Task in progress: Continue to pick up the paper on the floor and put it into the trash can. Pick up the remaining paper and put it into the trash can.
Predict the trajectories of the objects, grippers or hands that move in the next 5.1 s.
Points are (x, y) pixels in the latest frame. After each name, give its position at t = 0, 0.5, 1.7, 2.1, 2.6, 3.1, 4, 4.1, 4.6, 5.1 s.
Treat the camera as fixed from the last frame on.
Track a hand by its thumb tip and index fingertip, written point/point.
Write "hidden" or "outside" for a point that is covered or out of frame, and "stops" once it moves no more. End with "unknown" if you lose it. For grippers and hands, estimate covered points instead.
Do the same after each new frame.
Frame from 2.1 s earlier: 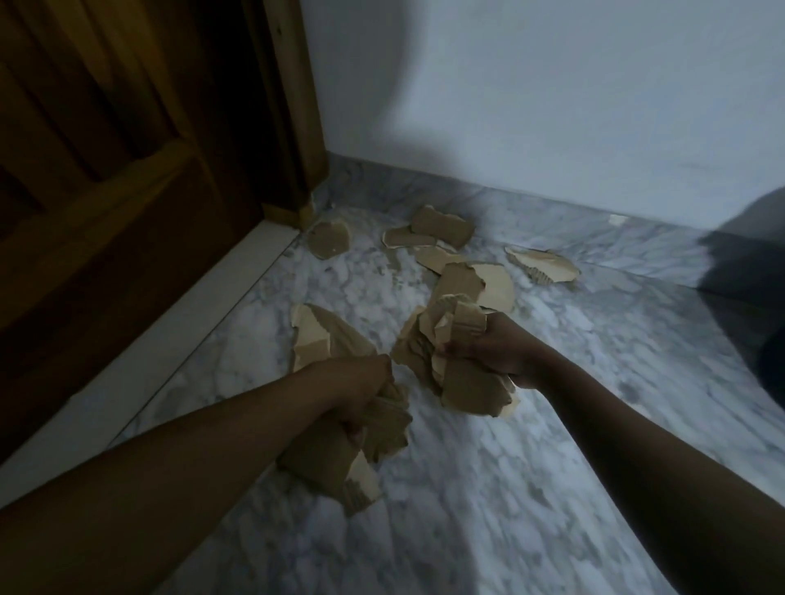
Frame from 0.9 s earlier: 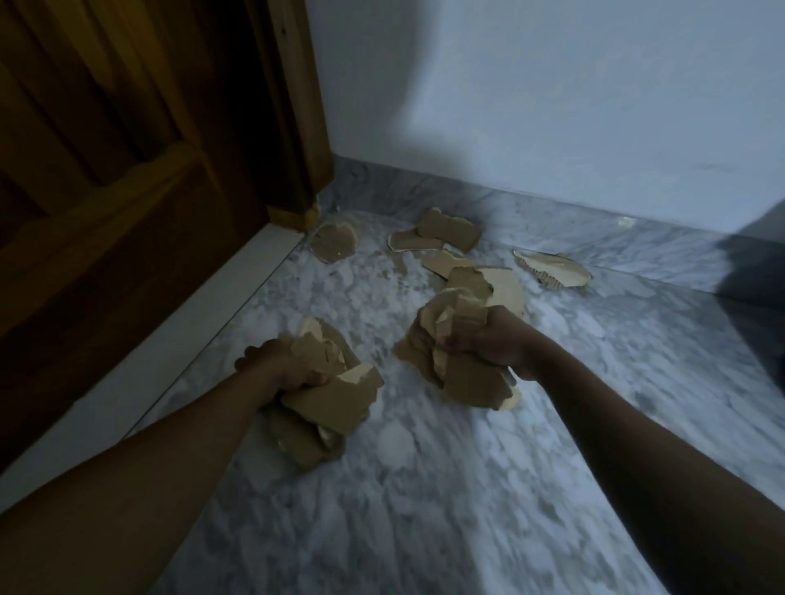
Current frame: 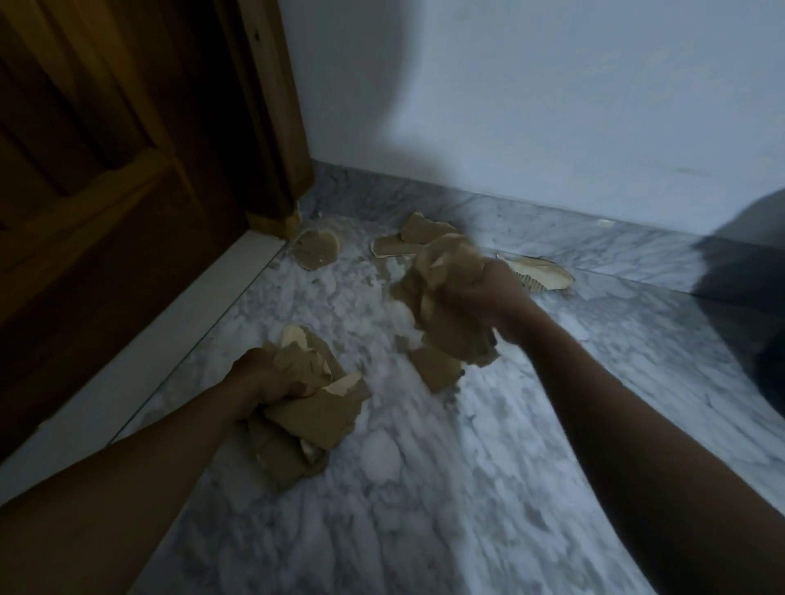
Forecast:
bunch of torn cardboard pieces: (307, 405) (308, 406) (444, 341) (443, 351) (400, 380) (409, 333) outside outside (682, 222) (682, 222)
crumpled bunch of cardboard scraps: (446, 301) (432, 383) (545, 388) (546, 390) (531, 365) (513, 308) outside outside (751, 274) (751, 274)
left hand: (319, 388)/(269, 357) (318, 389)/(265, 351) (470, 315)/(426, 296) (465, 327)/(416, 308) (416, 360)/(379, 337) (424, 305)/(399, 302) outside outside outside outside
right hand: (432, 290)/(443, 278) (407, 372)/(431, 338) (547, 366)/(576, 356) (549, 377)/(580, 360) (535, 339)/(553, 330) (517, 287)/(527, 273) outside outside outside outside

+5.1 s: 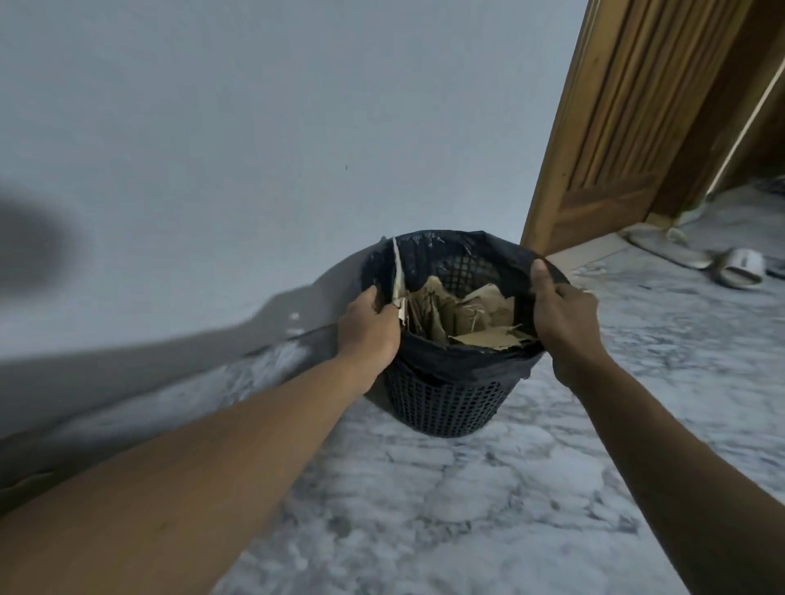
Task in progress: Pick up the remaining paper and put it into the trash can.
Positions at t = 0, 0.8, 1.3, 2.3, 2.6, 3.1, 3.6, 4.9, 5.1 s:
black mesh trash can: (459, 331) (293, 405) (271, 397) stops
tan cardboard scraps: (57, 527) (57, 527) (57, 527) (9, 573) (3, 579) outside outside outside (28, 320)
pale cardboard scraps: (133, 546) (133, 546) (133, 546) (137, 532) (172, 502) (157, 546) (131, 530) (7, 455) (107, 280)
left hand: (386, 302)/(373, 282) (118, 374)/(117, 332) (48, 524)/(38, 524) outside outside outside outside outside outside
right hand: (536, 259)/(527, 307) (286, 375)/(333, 379) (17, 382)/(19, 376) (79, 543)/(154, 478) (120, 501)/(185, 438) (106, 557)/(191, 465) (90, 541)/(141, 503) outside (44, 262)/(91, 247)

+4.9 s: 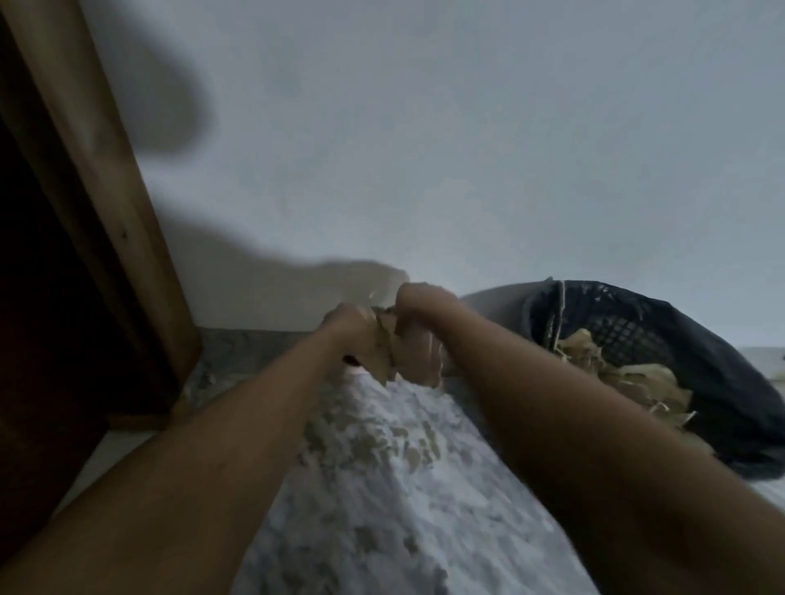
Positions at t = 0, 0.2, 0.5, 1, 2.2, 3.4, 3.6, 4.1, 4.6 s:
black mesh trash can: (656, 380) (656, 380) (656, 380) (656, 380) (656, 380) (656, 380) (656, 380) (656, 380) (664, 407)
tan cardboard scraps: (378, 350) (498, 279) (638, 297) (621, 353) (629, 361) (616, 353) (622, 353) (607, 365) (607, 365)
pale cardboard scraps: (418, 353) (555, 270) (684, 306) (644, 336) (657, 338) (628, 338) (646, 311) (652, 357) (666, 366)
left hand: (387, 339)/(374, 338) (509, 260)/(495, 255) (649, 271)/(631, 259) (623, 365)/(588, 328) (628, 399)/(608, 360) (628, 388)/(597, 350) (635, 389)/(610, 351) (617, 329)/(592, 316) (560, 333)/(559, 312)
right hand: (397, 326)/(404, 315) (541, 249)/(554, 243) (693, 280)/(689, 268) (680, 344)/(677, 320) (693, 404)/(700, 368) (663, 362)/(668, 326) (698, 321)/(680, 292) (687, 348)/(710, 331) (781, 424)/(720, 384)

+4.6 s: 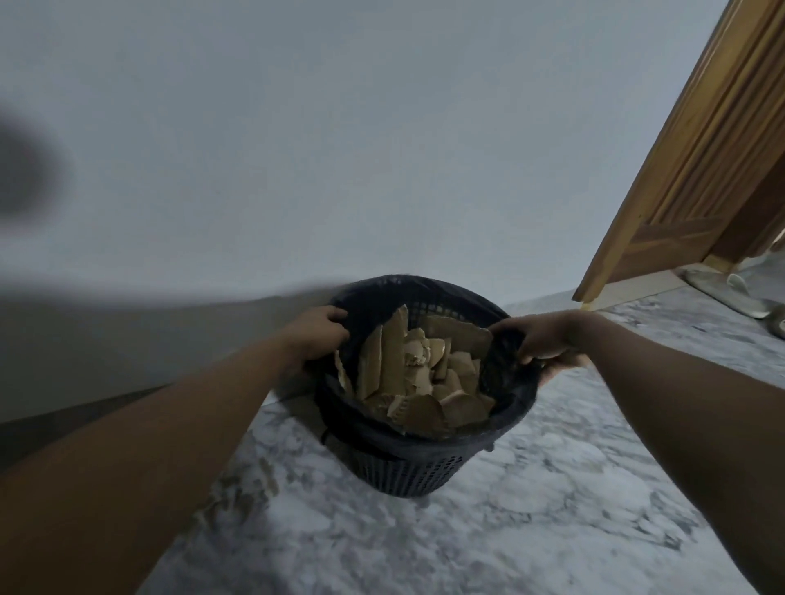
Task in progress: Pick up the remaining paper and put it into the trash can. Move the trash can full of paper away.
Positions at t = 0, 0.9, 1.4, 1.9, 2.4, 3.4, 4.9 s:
black mesh trash can: (424, 383) (481, 358) outside outside outside outside hidden
left hand: (343, 335)/(348, 313) (417, 386)/(404, 340) outside outside outside outside unknown
right hand: (525, 366)/(486, 344) (551, 426)/(560, 392) outside outside outside unknown

